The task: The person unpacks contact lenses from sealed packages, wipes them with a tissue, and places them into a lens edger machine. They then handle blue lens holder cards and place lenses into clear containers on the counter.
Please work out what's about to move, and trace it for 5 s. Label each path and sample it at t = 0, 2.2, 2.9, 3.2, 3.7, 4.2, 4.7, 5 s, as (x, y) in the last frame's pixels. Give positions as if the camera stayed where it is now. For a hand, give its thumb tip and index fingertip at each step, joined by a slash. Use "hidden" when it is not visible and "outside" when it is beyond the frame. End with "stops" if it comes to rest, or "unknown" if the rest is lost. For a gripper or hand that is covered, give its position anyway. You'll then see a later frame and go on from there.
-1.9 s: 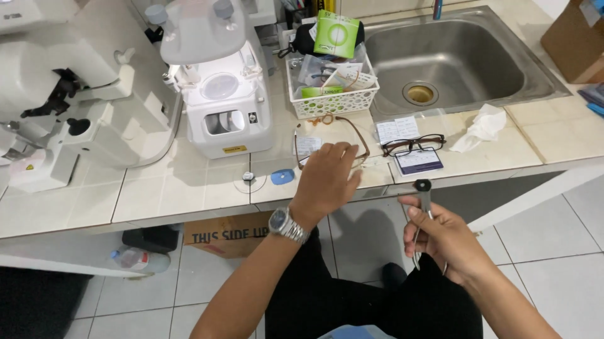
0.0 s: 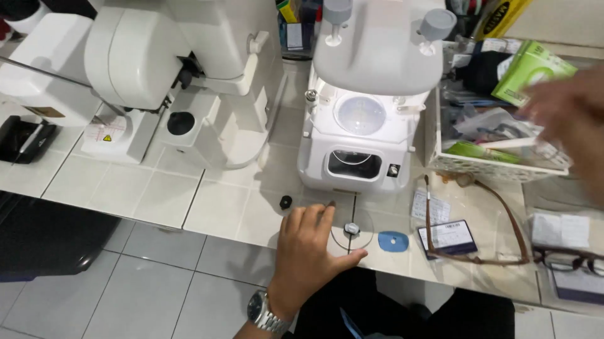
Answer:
round clear lens with block: (352, 229) outside outside outside outside outside outside outside
blue lens template: (393, 242) outside outside outside outside outside outside outside
left hand: (362, 250)/(329, 208) outside outside outside outside outside outside outside
right hand: (507, 156)/(483, 141) outside outside outside outside outside outside outside

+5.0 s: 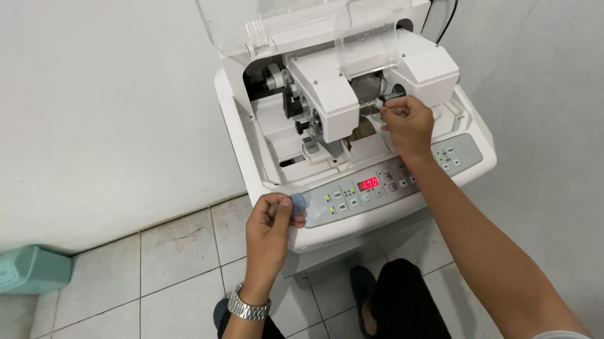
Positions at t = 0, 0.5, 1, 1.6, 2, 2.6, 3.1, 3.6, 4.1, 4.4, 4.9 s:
blue lens template: (296, 204) (299, 205) (300, 207) (296, 203) (311, 204) (357, 205) hidden hidden hidden hidden hidden
left hand: (286, 201)/(293, 204) (288, 200)/(295, 204) (289, 202)/(295, 207) (284, 200)/(292, 199) (297, 202)/(309, 193) (344, 194)/(343, 195) (309, 130)/(296, 126) (304, 117)/(303, 143) (298, 118)/(302, 142) (298, 120)/(299, 122) (302, 119)/(303, 123)
right hand: (382, 108)/(385, 106) (375, 110)/(376, 108) (374, 122)/(375, 106) (419, 135)/(409, 116) (468, 188)/(442, 171) (366, 213)/(359, 192) (396, 122)/(401, 114) (390, 117)/(387, 111) (387, 117)/(390, 112) (377, 125)/(367, 126) (320, 136)/(324, 139)

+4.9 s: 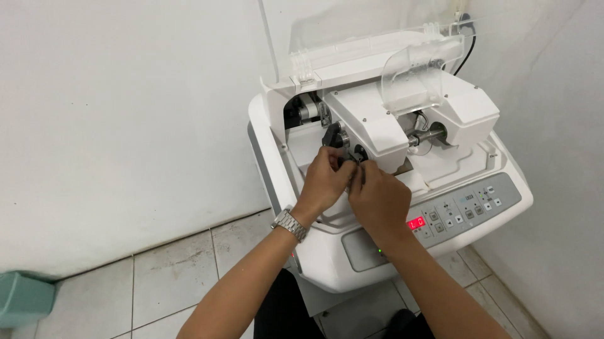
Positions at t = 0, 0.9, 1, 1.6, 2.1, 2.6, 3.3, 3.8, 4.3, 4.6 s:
black clamp knob: (343, 163) (341, 161) (342, 162) (347, 168) (350, 171) (343, 177) hidden hidden hidden hidden
left hand: (347, 155)/(343, 157) (347, 154)/(345, 153) (341, 149)/(348, 158) (343, 149)/(349, 163) (347, 150)/(349, 160) (357, 157)/(356, 163) (329, 149)/(340, 164) (331, 153)/(343, 167) (334, 152)/(344, 166) (331, 155)/(345, 162)
right hand: (361, 171)/(364, 173) (360, 169)/(365, 173) (360, 168)/(365, 172) (362, 166)/(362, 171) (360, 165)/(358, 169) (360, 168)/(356, 177) (355, 165)/(358, 177) (357, 163)/(359, 180) (363, 169)/(364, 181) (411, 191)/(405, 155)

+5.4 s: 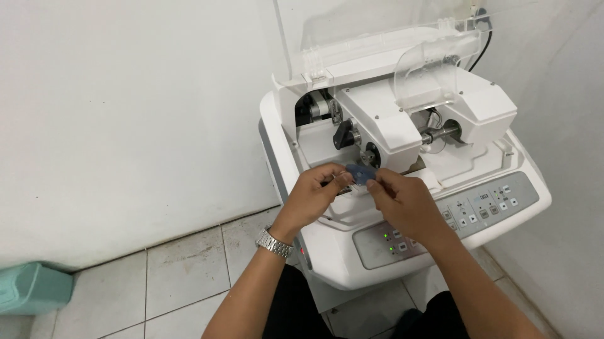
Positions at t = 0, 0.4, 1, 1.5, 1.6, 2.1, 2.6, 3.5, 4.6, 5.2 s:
blue lens template: (361, 174) (364, 154) (364, 158) (367, 153) (367, 159) stops
left hand: (349, 170)/(356, 176) (359, 189)/(361, 193) (359, 184)/(362, 184) (359, 176)/(358, 179) (362, 175)/(362, 183) (355, 176)/(366, 173) (370, 183)/(373, 168) (349, 154)/(346, 155) (339, 143)/(352, 152) (341, 152)/(351, 159)
right hand: (371, 180)/(373, 196) (372, 167)/(374, 185) (375, 166)/(378, 184) (380, 161)/(386, 171) (380, 174)/(384, 177) (413, 193)/(403, 186) (371, 185)/(367, 198) (397, 176)/(383, 177) (444, 215)/(428, 213) (457, 227)/(444, 229)

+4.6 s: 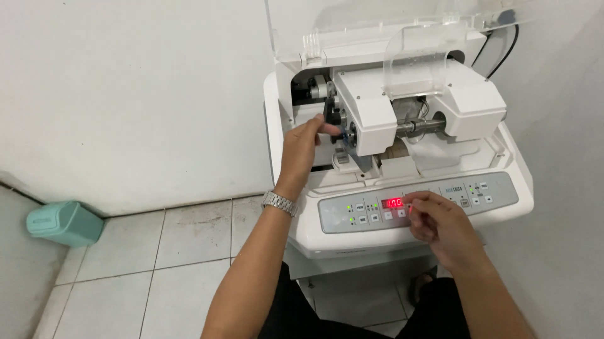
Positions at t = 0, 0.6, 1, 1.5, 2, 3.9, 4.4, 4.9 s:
large clear edger lid: (382, 22) (382, 22) (382, 22) (382, 22) (382, 22) (414, 103) (384, 111) hidden
left hand: (320, 117)/(334, 128) (322, 125)/(332, 135) (333, 123)/(331, 153) (332, 120)/(331, 158) (339, 124)/(325, 150) (428, 144)/(440, 126) (396, 196)/(401, 177) outside
right hand: (415, 201)/(401, 198) (428, 215)/(415, 216) (458, 214)/(447, 210) (459, 229)/(452, 209) (455, 233)/(450, 208) unknown

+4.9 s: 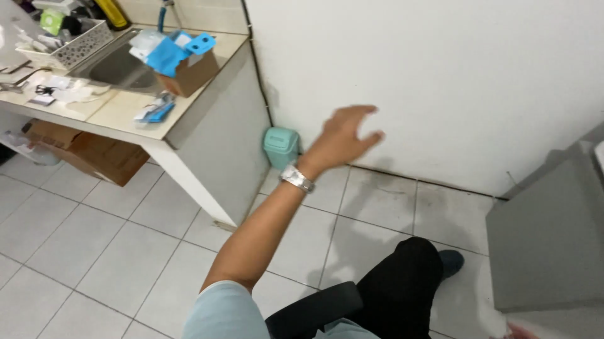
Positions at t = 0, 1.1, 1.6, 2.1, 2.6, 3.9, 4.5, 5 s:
small clear lens template: hidden (185, 160) (238, 72) (173, 87) (108, 102) hidden hidden hidden
rubber-banded bundle of lens packets: hidden (167, 107) (167, 107) (167, 107) hidden (137, 101) (69, 87) (80, 87)
crumpled white tissue: hidden (81, 87) (81, 87) (81, 87) (81, 87) (68, 70) (43, 63) (43, 63)
left hand: (382, 134)/(379, 108) (122, 138)/(145, 134) (142, 144)/(149, 146) (107, 129)/(118, 142) outside (63, 65)/(63, 68) (47, 70)/(81, 86) (60, 85)/(90, 82)
right hand: (528, 307)/(529, 301) (182, 159)/(194, 157) (240, 69)/(244, 60) (71, 116)/(84, 108) (99, 103)/(119, 96) (131, 110)/(141, 104) (68, 92)/(74, 79) (74, 93)/(76, 96)

